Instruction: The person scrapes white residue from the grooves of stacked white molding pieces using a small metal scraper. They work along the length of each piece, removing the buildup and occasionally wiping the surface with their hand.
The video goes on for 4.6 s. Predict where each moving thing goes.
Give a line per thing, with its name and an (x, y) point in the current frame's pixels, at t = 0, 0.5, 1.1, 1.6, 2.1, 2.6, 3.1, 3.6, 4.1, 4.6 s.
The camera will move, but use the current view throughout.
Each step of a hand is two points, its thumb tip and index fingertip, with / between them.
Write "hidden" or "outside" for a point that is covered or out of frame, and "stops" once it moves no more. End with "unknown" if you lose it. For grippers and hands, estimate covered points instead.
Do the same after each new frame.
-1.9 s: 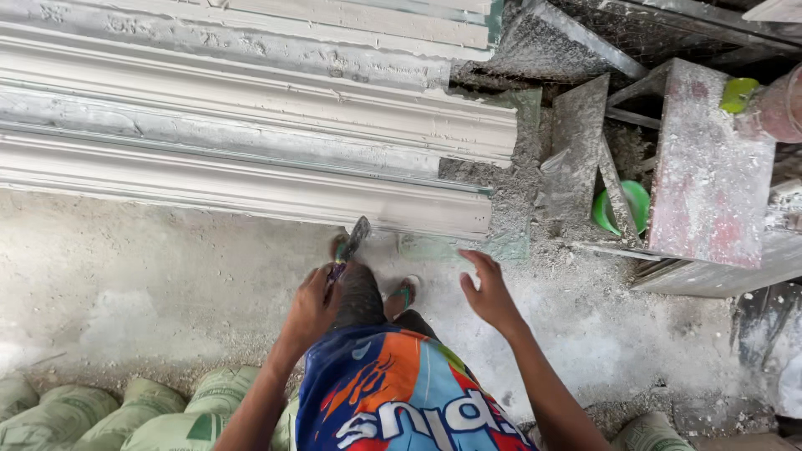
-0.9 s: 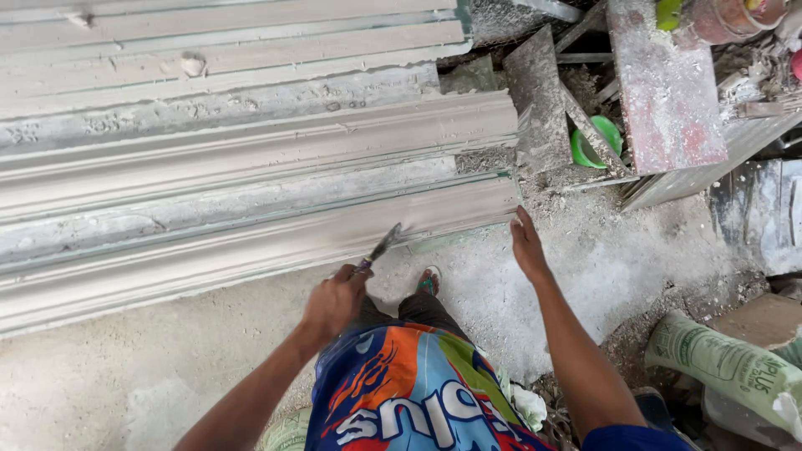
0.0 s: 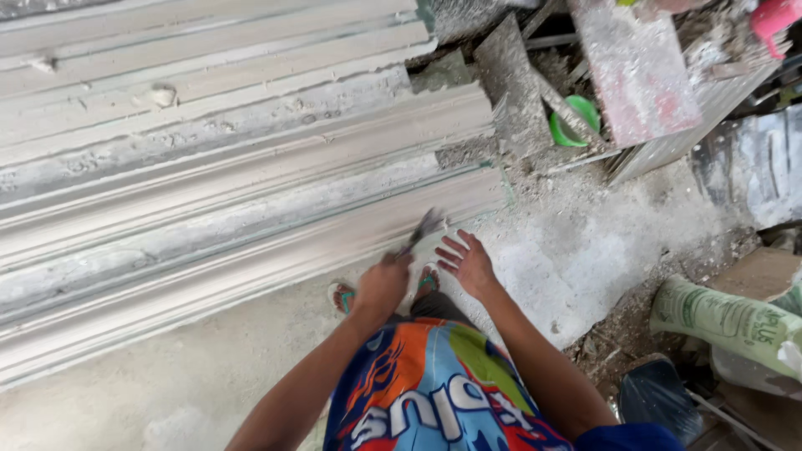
small metal scraper with purple handle: (417, 234) (467, 217) (493, 214) (400, 270) (396, 258) (332, 280) (225, 320) (100, 369) outside outside
left hand: (405, 271)/(410, 259) (460, 252)/(464, 242) (483, 244)/(489, 237) (439, 286)/(404, 281) (436, 252)/(406, 255) (372, 279)/(339, 277) (274, 314)/(235, 316) (157, 360)/(116, 360) outside outside
right hand: (471, 235)/(459, 232) (497, 235)/(481, 233) (512, 218)/(509, 228) (500, 172)/(492, 158) (432, 237)/(411, 231) (428, 238)/(406, 232) (317, 271)/(290, 269) (268, 297)/(231, 294) (264, 297)/(230, 291) outside

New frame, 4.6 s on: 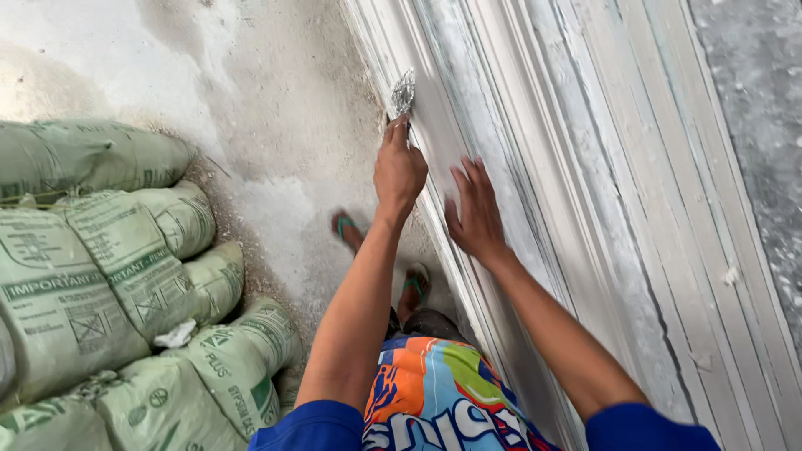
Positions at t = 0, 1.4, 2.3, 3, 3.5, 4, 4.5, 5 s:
small metal scraper with purple handle: (401, 106) outside outside outside outside outside outside outside
left hand: (410, 153)/(407, 117) outside outside outside outside outside outside outside
right hand: (447, 200)/(452, 168) (399, 66)/(407, 42) outside outside outside outside outside outside

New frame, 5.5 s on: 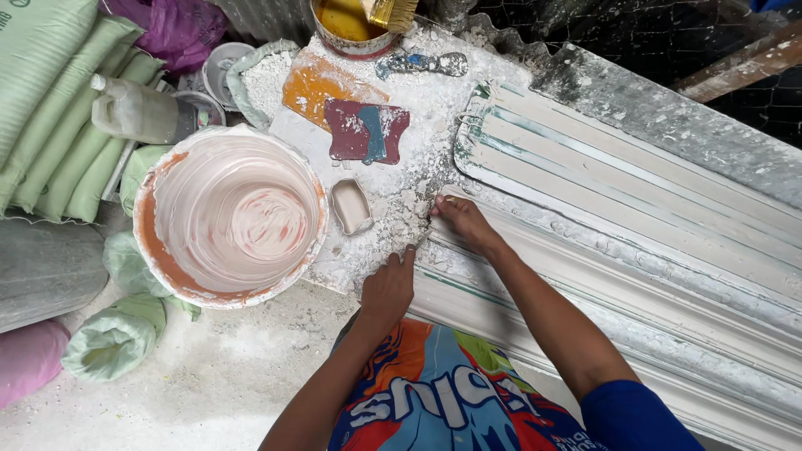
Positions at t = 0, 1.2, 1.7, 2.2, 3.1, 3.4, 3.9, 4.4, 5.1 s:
small metal scraper with purple handle: (415, 243) hidden hidden hidden (449, 223) (518, 264) (602, 255) (490, 200) (541, 226)
left hand: (404, 272)/(407, 248) (430, 245)/(426, 228) (417, 238)/(423, 222) (429, 222)/(429, 213) (451, 223)/(451, 213) (523, 263)/(503, 255) (563, 260)/(567, 246) (454, 205)/(455, 201) (531, 247)/(531, 235)
right hand: (436, 194)/(430, 210) (466, 205)/(473, 206) (469, 206)/(481, 220) (474, 200)/(484, 215) (510, 194)/(500, 201) (544, 313)/(534, 263) (621, 270)/(602, 250) (509, 211)/(490, 194) (552, 312)/(562, 280)

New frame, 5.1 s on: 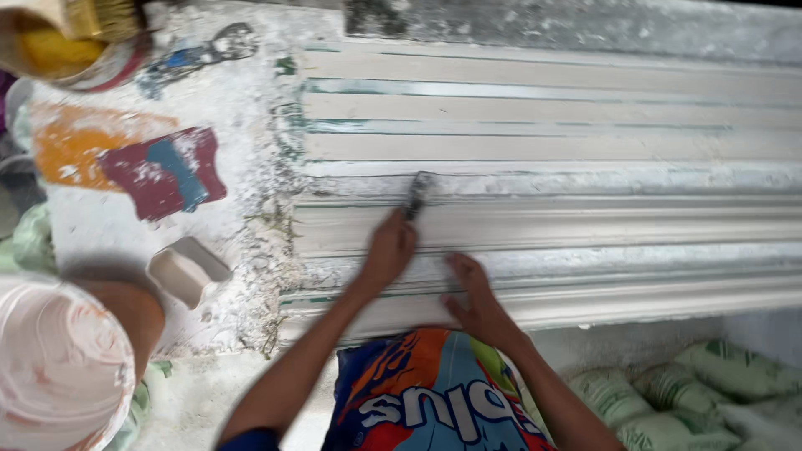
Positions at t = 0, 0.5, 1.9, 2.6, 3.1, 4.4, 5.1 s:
small metal scraper with purple handle: (415, 200) (400, 212) outside outside outside outside outside
left hand: (410, 229)/(409, 212) (378, 216)/(403, 205) outside outside outside outside outside
right hand: (446, 298)/(447, 258) (627, 269)/(643, 247) outside outside outside outside outside

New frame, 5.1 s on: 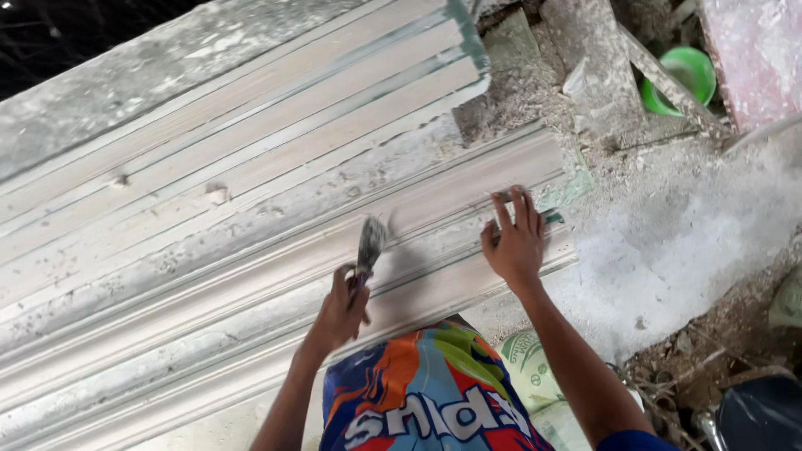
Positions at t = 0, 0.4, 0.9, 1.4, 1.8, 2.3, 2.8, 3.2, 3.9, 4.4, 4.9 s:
small metal scraper with purple handle: (366, 256) (346, 271) (401, 243) (437, 226) (448, 221) (496, 202) (492, 200) (526, 185) (554, 191) (373, 305) (368, 262)
left hand: (367, 288)/(361, 263) (331, 305)/(342, 287) (392, 279)/(399, 265) (424, 262)/(431, 250) (438, 255)/(441, 237) (488, 240)/(490, 231) (483, 238)/(486, 223) (516, 223)/(515, 213) (547, 232)/(547, 205) (412, 321)/(374, 314) (413, 257)/(370, 264)
right hand: (491, 224)/(493, 194) (509, 229)/(522, 200) (525, 266)/(571, 226) (523, 271)/(569, 232) (573, 184)/(578, 165) (572, 181)/(563, 158) (584, 166)/(558, 156) (587, 159)/(558, 156) (581, 154)/(559, 161) (566, 118)/(575, 118) (388, 233)/(361, 229)

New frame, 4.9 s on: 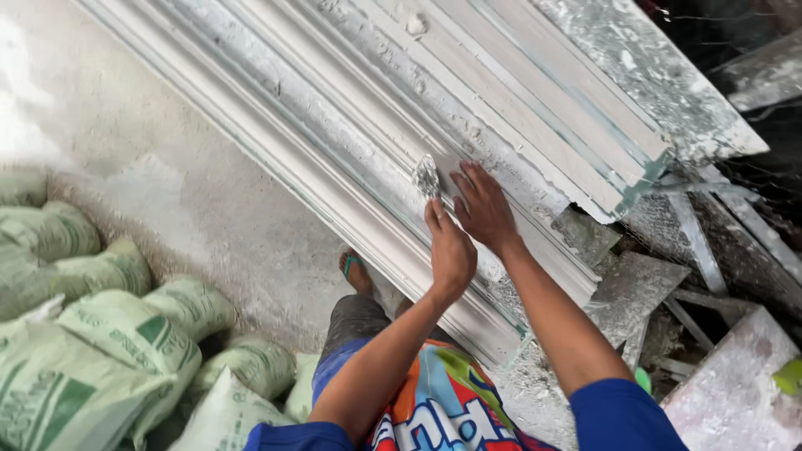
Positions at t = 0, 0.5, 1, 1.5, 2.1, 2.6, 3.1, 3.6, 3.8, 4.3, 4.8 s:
small metal scraper with purple handle: (430, 188) (345, 110) outside outside outside outside outside outside outside outside outside
left hand: (452, 227)/(429, 191) (363, 144)/(349, 116) (221, 10)/outside outside outside outside outside outside outside outside outside
right hand: (457, 196)/(454, 169) (448, 196)/(453, 168) (378, 116)/(380, 90) outside outside outside outside outside outside outside outside

